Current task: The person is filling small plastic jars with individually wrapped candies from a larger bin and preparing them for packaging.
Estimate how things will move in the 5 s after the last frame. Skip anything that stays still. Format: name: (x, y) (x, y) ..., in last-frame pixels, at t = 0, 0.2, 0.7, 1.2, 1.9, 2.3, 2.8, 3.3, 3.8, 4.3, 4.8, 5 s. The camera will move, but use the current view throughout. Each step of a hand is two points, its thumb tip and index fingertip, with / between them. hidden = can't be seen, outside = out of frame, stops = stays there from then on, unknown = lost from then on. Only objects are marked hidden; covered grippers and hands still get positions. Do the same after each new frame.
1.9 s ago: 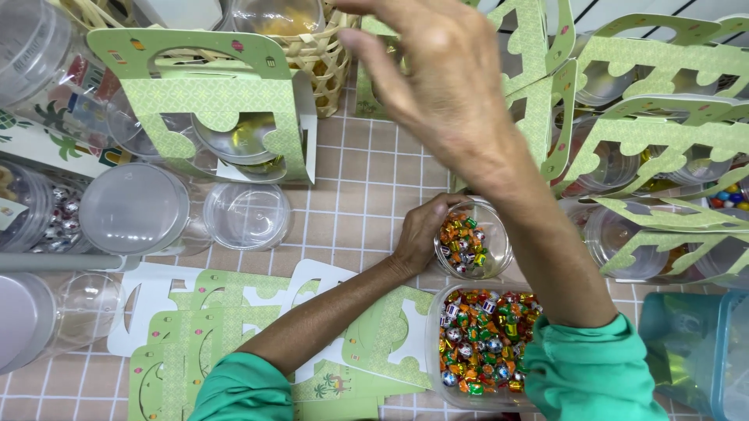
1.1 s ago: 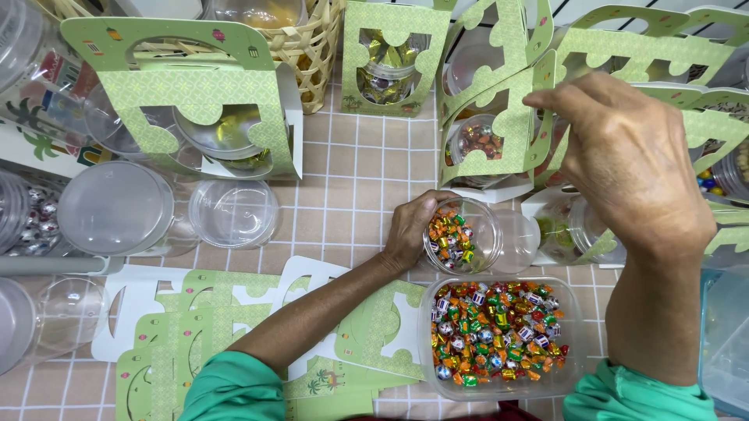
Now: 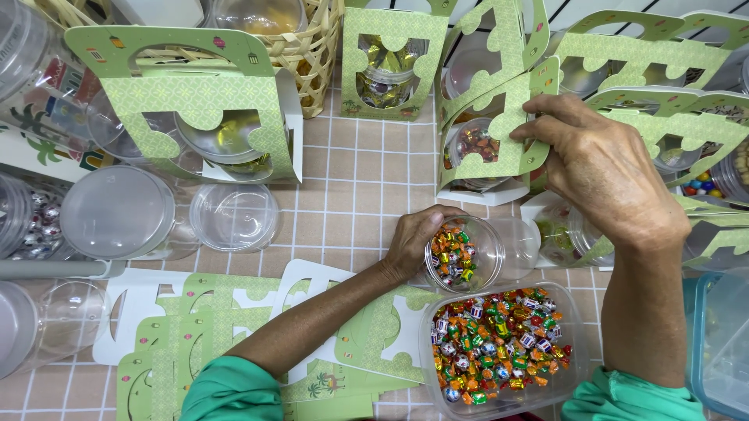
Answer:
small clear jar of colorful candies: (462, 254) (462, 254) (459, 250) (399, 147) (413, 145) stops
rectangular clear bin of candies: (502, 347) (502, 347) (502, 347) (502, 347) (502, 347) (502, 347) (502, 347) (502, 347) (503, 352) (471, 271) (470, 261) (472, 260)
round clear plastic lid: (514, 248) (514, 248) (514, 248) (514, 248) (514, 248) (500, 241) (495, 242) (420, 286) (382, 363) stops
left hand: (438, 215)/(462, 215) (437, 216)/(462, 216) (430, 212)/(461, 208) (351, 125)/(381, 119) (374, 120)/(393, 114) (376, 112)/(396, 110) stops
right hand: (566, 155)/(521, 133) (563, 156)/(522, 131) (563, 134)/(524, 125) (605, 105)/(559, 86) (473, 329)/(446, 286) (479, 255)/(493, 224) (477, 270)/(478, 217) (409, 324)/(391, 246) (496, 302)/(472, 295) (464, 214)/(445, 216) (462, 223)/(457, 237) (447, 225)/(443, 232)

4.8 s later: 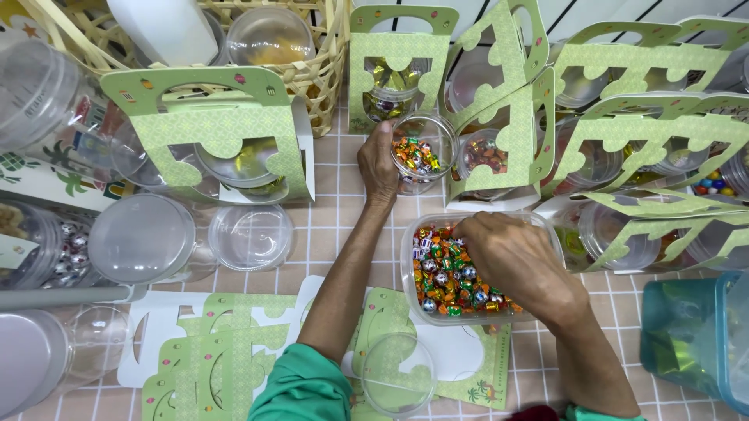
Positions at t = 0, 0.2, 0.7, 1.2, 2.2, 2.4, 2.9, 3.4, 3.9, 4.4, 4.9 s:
small clear jar of colorful candies: (420, 152) (419, 152) (421, 151) (421, 152) (417, 153) (415, 159) (415, 174) stops
handful of foil-wrapped candies: hidden hidden hidden hidden hidden hidden hidden hidden (441, 245) (461, 228) (471, 226)
left hand: (381, 125)/(403, 123) (380, 127)/(401, 126) (383, 126)/(402, 126) (381, 125)/(401, 125) (379, 128)/(399, 125) (378, 134)/(399, 132) (380, 141)/(395, 140) (393, 144)/(414, 138) stops
right hand: (471, 231)/(467, 245) (457, 233)/(453, 240) (444, 243)/(446, 237) (440, 276)/(428, 236) (444, 251)/(430, 236) (448, 253)/(434, 240) (465, 252)/(441, 234) (433, 276)/(424, 232) (445, 257)/(436, 245) (454, 236)/(433, 233) (483, 202)/(445, 221)

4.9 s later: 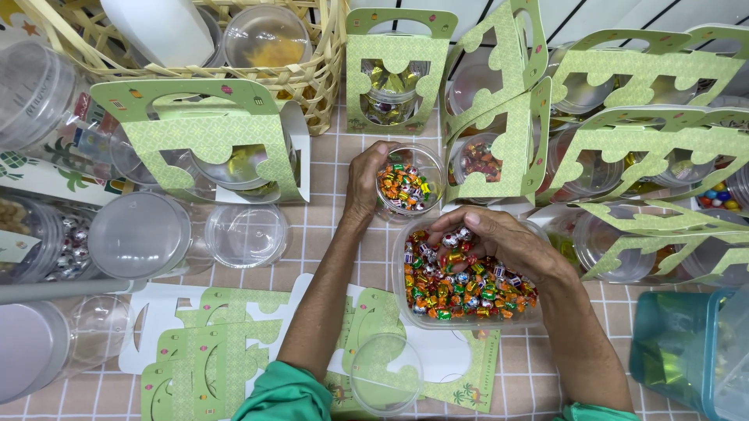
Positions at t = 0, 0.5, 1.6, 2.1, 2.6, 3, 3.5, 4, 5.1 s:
right hand: (469, 215)/(433, 230) (466, 215)/(429, 229) (437, 258)/(418, 251) (445, 251)/(430, 238) (483, 224)/(445, 229) (443, 244)/(431, 239) (468, 246)/(453, 248) (457, 255)/(452, 254) (443, 259)/(438, 249)

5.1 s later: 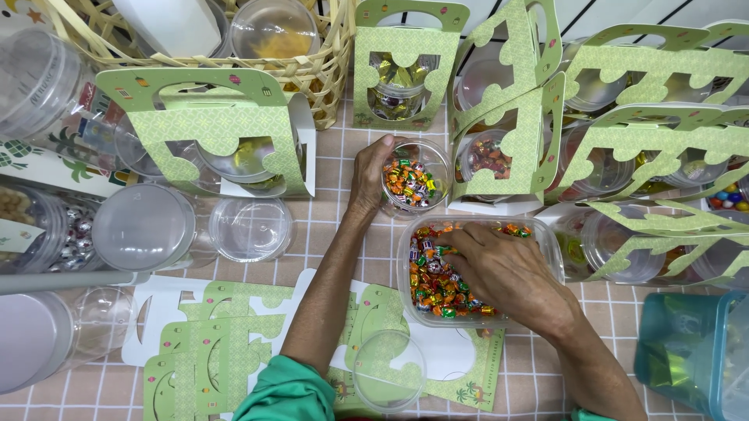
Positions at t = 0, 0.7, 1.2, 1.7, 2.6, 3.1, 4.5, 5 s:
right hand: (451, 256)/(446, 246) (420, 165)/(420, 171) (408, 153)/(400, 161) (408, 163)/(393, 158) (436, 279)/(418, 248) (437, 274)/(425, 248) (454, 291)/(424, 265) (465, 273)/(443, 238)

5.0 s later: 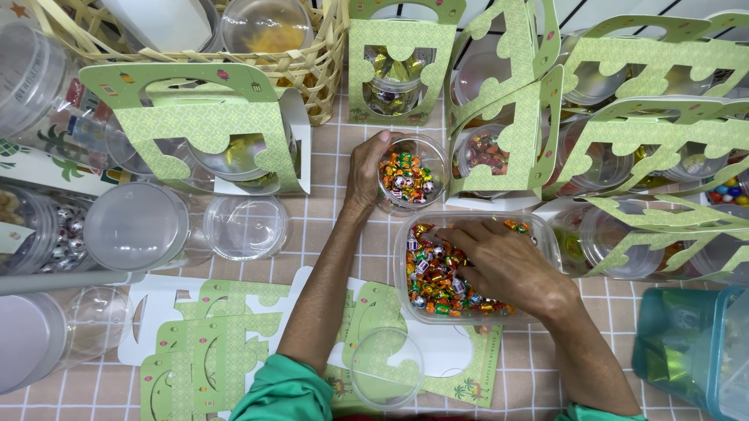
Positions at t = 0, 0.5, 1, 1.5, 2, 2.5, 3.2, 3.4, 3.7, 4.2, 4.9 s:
handful of foil-wrapped candies: hidden hidden (441, 252) (455, 241) (461, 243) (465, 240) (440, 247) (448, 239) (470, 233) (467, 243) (435, 273)
right hand: (461, 270)/(440, 235) (444, 280)/(429, 243) (445, 265)/(428, 240) (442, 257)/(433, 239) (480, 207)/(442, 233) (448, 250)/(439, 249) (429, 258)/(422, 248) (454, 238)/(440, 228) (480, 208)/(453, 217) (448, 257)/(441, 253) (428, 284)/(419, 271)

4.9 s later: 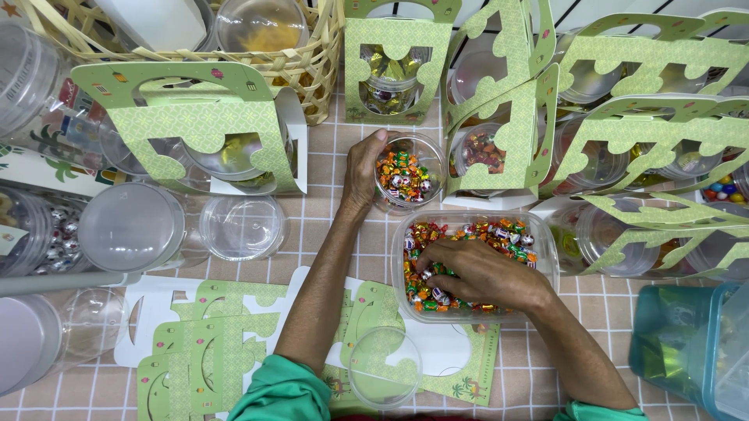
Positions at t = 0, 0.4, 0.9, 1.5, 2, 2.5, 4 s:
handful of foil-wrapped candies: (433, 271) (458, 239) (468, 234) hidden hidden (425, 211) hidden
right hand: (426, 283)/(417, 270) (461, 252)/(446, 239) (453, 245)/(444, 242) (450, 257)/(448, 249) (440, 253)/(436, 246) (427, 218)/(424, 205) (407, 170)/(402, 178)

